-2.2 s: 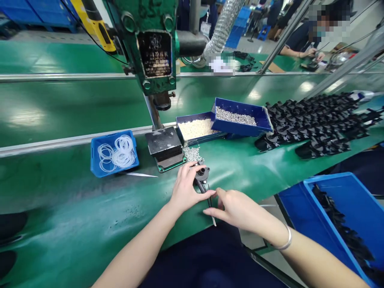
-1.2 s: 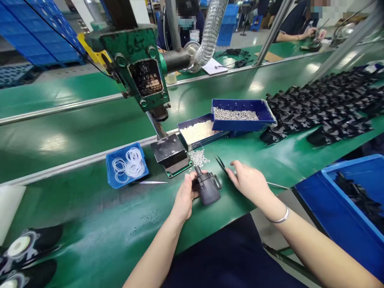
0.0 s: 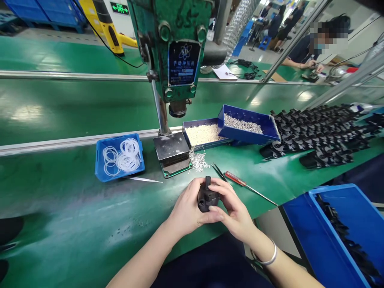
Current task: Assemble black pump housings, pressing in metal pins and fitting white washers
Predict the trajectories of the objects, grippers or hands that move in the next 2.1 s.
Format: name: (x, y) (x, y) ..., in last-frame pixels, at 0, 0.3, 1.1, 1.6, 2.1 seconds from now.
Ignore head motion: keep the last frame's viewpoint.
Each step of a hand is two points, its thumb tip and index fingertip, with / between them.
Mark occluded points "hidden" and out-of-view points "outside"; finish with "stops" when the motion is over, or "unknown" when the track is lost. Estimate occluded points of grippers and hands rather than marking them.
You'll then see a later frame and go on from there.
left hand: (226, 218)/(211, 183) (227, 217)/(214, 185) (226, 218)/(212, 186) (224, 208)/(213, 188) (222, 215)/(215, 182)
right hand: (212, 209)/(211, 190) (212, 208)/(211, 192) (221, 190)/(213, 183) (220, 189)/(213, 186) (223, 189)/(215, 185)

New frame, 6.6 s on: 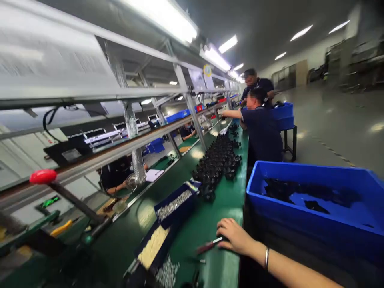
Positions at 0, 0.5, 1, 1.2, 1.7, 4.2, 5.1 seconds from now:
bent metal rod: hidden hidden hidden hidden hidden (233, 198) (221, 215)
right hand: (220, 243)/(219, 235) (215, 237)/(217, 239) (209, 236)/(206, 235) (205, 248)/(202, 244) (205, 285)/(188, 279) (238, 200)/(234, 193) (221, 210)/(214, 211)

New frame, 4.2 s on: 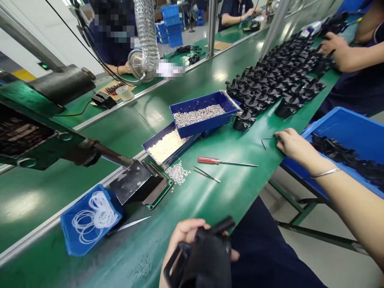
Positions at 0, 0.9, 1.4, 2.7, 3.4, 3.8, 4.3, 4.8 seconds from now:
black pump housing: hidden (203, 225) (202, 225) (196, 223) (187, 221) (185, 223) (180, 224) (162, 225)
bent metal rod: (270, 138) (310, 161) (266, 248) (224, 269) (217, 268) (216, 276) (215, 276) (201, 260)
right hand: (277, 142)/(276, 133) (314, 154)/(297, 150) (267, 248)/(248, 249) outside/(219, 282) (243, 285)/(213, 285) outside/(212, 286) (233, 285)/(209, 279) (211, 264)/(196, 266)

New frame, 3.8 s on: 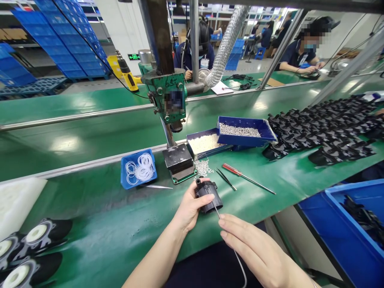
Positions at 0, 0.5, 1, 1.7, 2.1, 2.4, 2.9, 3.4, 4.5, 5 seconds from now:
black pump housing: (208, 197) (206, 195) (197, 187) (199, 178) (199, 178) (197, 174) (205, 179) (206, 177) (197, 179) (205, 187)
bent metal rod: (227, 232) (225, 234) (214, 224) (225, 206) (229, 207) (221, 202) (215, 204) (209, 197) (213, 204) (230, 217)
left hand: (213, 196)/(207, 181) (211, 195)/(204, 182) (208, 190)/(200, 176) (208, 178)/(198, 164) (211, 179)/(200, 165) (208, 179)/(197, 165) (215, 185)/(211, 175) (213, 183)/(212, 174) (205, 181)/(196, 166) (213, 187)/(205, 172)
right hand: (244, 251)/(223, 236) (237, 245)/(220, 233) (220, 231)/(210, 225) (230, 209)/(217, 197) (235, 209)/(220, 199) (224, 205)/(212, 198) (215, 201)/(207, 203) (209, 195)/(199, 195) (214, 205)/(204, 206) (227, 218)/(218, 221)

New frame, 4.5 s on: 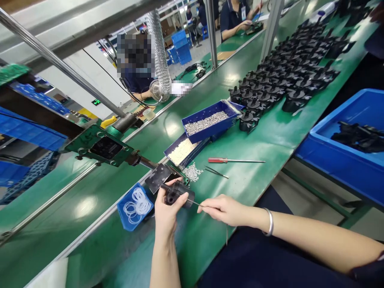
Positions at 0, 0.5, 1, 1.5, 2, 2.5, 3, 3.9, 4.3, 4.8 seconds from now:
black pump housing: (179, 194) (192, 197) (190, 196) (180, 202) (191, 201) (189, 201) (186, 199) stops
red-handled screwdriver: (235, 161) (235, 161) (235, 161) (235, 161) (235, 161) (231, 159) (231, 108) (171, 179) (138, 217) (151, 209)
bent metal rod: (205, 208) (218, 216) (217, 215) (201, 205) hidden hidden hidden hidden hidden hidden
left hand: (187, 193)/(175, 181) (196, 194)/(189, 181) (195, 195)/(186, 181) (194, 201)/(179, 187) (201, 200)/(190, 185) (200, 200)/(188, 185) (198, 200)/(186, 185) (197, 199)/(184, 185) stops
right hand: (205, 210)/(199, 214) (214, 220)/(209, 226) (215, 216)/(208, 225) (206, 209)/(199, 210) (209, 204)/(204, 202) (219, 161)/(212, 159) unknown

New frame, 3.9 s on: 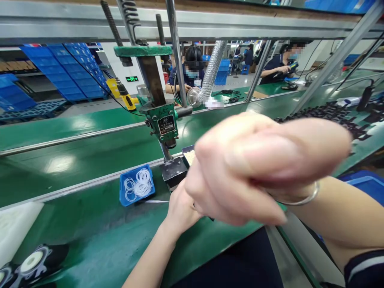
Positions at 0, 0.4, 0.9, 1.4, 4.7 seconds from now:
red-handled screwdriver: (242, 165) (201, 185) (198, 187) (196, 187) hidden

